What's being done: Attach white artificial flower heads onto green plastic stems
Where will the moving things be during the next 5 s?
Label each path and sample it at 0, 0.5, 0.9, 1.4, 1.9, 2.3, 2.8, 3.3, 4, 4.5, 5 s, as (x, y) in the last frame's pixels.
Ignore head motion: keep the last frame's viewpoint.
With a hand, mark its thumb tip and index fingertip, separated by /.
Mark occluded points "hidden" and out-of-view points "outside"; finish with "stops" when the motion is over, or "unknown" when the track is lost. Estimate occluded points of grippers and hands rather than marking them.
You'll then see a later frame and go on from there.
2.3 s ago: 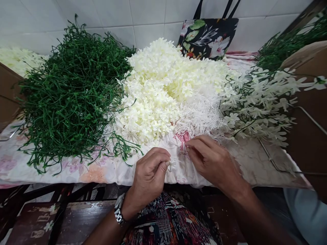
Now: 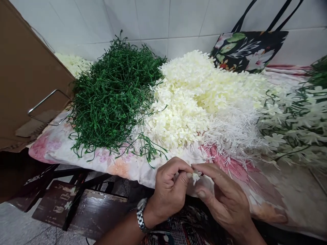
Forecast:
white artificial flower head: (195, 177) (200, 172) (196, 172) (194, 173) (194, 173) (194, 173) (194, 174) (194, 173) (194, 172) (209, 167) (194, 165)
forked green plastic stem: hidden hidden hidden hidden hidden hidden (156, 153) (155, 140) (149, 132) (184, 163) (183, 162)
left hand: (190, 171)/(196, 179) (158, 162)/(167, 157) (140, 148)/(145, 145) (136, 143)/(140, 137) (136, 144)/(138, 138) (128, 147)/(134, 145) (148, 143)/(155, 147) (146, 137)/(152, 141) (141, 137)/(148, 138) (177, 162)/(179, 165) (182, 161)/(192, 159)
right hand: (198, 183)/(193, 169) (198, 172)/(195, 172) (196, 172)/(193, 172) (194, 173)/(191, 173) (194, 175)/(191, 173) (193, 174)/(190, 173) (193, 174)/(190, 173) (194, 174)/(191, 173) (194, 173)/(191, 174) (205, 166)/(201, 165) (196, 163)/(187, 165)

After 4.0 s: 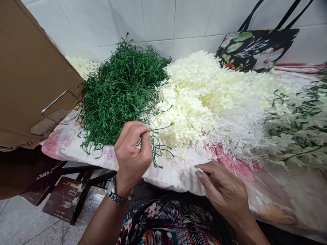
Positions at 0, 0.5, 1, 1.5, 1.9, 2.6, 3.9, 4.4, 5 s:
white artificial flower head: (199, 171) (215, 165) (199, 163) (204, 167) (200, 167) (198, 167) (196, 168) (194, 166) (195, 165)
forked green plastic stem: (156, 130) (190, 161) (188, 160) (183, 168) (185, 167) (188, 169) (188, 173) (188, 169) (185, 169)
left hand: (148, 135)/(155, 136) (183, 159)/(185, 163) (188, 159)/(198, 158) (189, 160)/(188, 163) (188, 161)/(188, 164) (189, 163)/(192, 168) (188, 166)/(193, 173) (187, 164)/(192, 173) (188, 164)/(190, 169)
right hand: (199, 172)/(196, 172) (211, 163)/(207, 163) (202, 161)/(193, 163) (206, 168)/(198, 165) (206, 168)/(198, 167) (204, 166)/(199, 171) (197, 167)/(198, 174) (196, 164)/(198, 173) (198, 168)/(196, 162)

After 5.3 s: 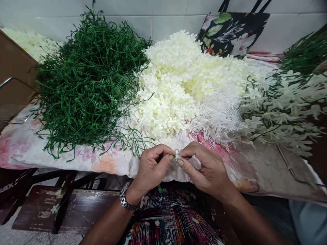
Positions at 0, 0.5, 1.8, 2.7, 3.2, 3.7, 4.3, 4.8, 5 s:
white artificial flower head: (177, 157) (174, 154) (147, 147) (145, 144) (155, 145) (156, 152) (159, 158) (158, 161) (158, 160)
forked green plastic stem: (170, 160) (169, 155) (159, 149) (160, 144) (171, 146) (174, 154) (176, 157) (178, 160) (182, 162)
white artificial flower head: hidden hidden hidden (172, 145) (183, 155) (186, 160) (186, 161) (188, 160) (191, 160)
thin white plastic stamen: hidden hidden hidden (195, 145) (193, 156) (188, 156) hidden hidden hidden
left hand: (171, 155)/(174, 160) (170, 153)/(171, 159) (160, 150)/(163, 150) (170, 147)/(165, 147) (189, 153)/(179, 152) (186, 156)/(183, 157) (184, 156)/(184, 160) (180, 160)/(183, 160) (177, 159)/(183, 162)
right hand: (181, 159)/(180, 161) (179, 155)/(178, 155) (198, 145)/(196, 150) (203, 147)/(197, 149) (203, 159)/(198, 160) (194, 160)/(186, 163) (187, 166)/(185, 152) (189, 161)/(188, 164) (192, 161)/(192, 164)

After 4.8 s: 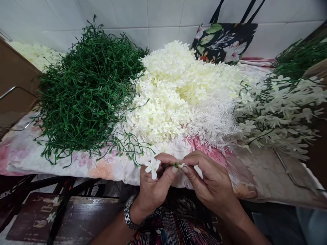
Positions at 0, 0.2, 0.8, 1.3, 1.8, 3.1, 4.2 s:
white artificial flower head: (152, 167) (152, 166) (158, 171) (168, 172) (171, 171) (173, 176) (171, 169)
forked green plastic stem: (173, 165) (176, 168) (178, 170) (179, 169) (179, 170) stops
white artificial flower head: (182, 165) (185, 165) (188, 170) (185, 170) (186, 167) (184, 168) (187, 167)
left hand: (174, 165)/(178, 165) (171, 164)/(177, 167) (177, 167)/(182, 172) (175, 168)/(181, 176) (175, 169)/(180, 178) (174, 173)/(181, 176) (176, 170)/(182, 177)
right hand: (184, 166)/(182, 169) (186, 166)/(186, 170) (192, 171)/(189, 176) (192, 169)/(188, 178) (187, 167)/(188, 174) (184, 167)/(188, 174) (185, 169)/(185, 172)

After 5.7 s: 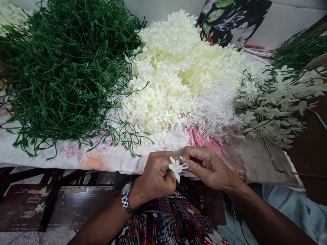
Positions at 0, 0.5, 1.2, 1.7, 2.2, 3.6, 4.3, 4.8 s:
white artificial flower head: (176, 168) (176, 161) (166, 164) (169, 167) (166, 164) (167, 158) (172, 156) (268, 151)
forked green plastic stem: (181, 163) (172, 164) (178, 165) (179, 166) (177, 163) (176, 161) (177, 162) (251, 151)
white artificial flower head: (182, 161) (181, 157) (186, 165) (186, 164) (185, 164) (185, 160) (186, 161) (278, 145)
left hand: (175, 168)/(176, 178) (172, 162)/(179, 171) (180, 163)/(181, 172) (175, 165)/(182, 171) (177, 161)/(183, 169) (180, 159)/(180, 169) (182, 159)/(171, 174) (187, 171)/(188, 144)
right hand: (180, 161)/(190, 169) (179, 157)/(188, 167) (192, 167)/(191, 170) (191, 166)/(191, 168) (190, 169)/(188, 172) (191, 161)/(189, 162) (192, 162)/(188, 168) (277, 144)/(277, 146)

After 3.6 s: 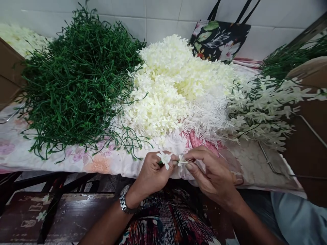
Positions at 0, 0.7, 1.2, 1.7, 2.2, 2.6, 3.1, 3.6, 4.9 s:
white artificial flower head: (165, 159) (169, 158) (251, 150) hidden hidden hidden hidden hidden hidden
forked green plastic stem: (173, 162) (174, 163) (237, 150) hidden hidden hidden hidden hidden hidden
white artificial flower head: (181, 161) (182, 162) (259, 144) hidden hidden hidden hidden hidden hidden
forked green plastic stem: hidden hidden hidden hidden hidden hidden hidden (119, 140) (134, 151)
left hand: (176, 161)/(176, 170) (179, 161)/(169, 175) (183, 170)/(183, 146) unknown
right hand: (186, 162)/(184, 162) (188, 162)/(184, 168) (258, 143)/(258, 145) (294, 131)/(290, 122) (152, 148)/(155, 150) (144, 143)/(148, 146) (144, 138)/(146, 145) (143, 143)/(143, 142) (139, 152)/(133, 157)

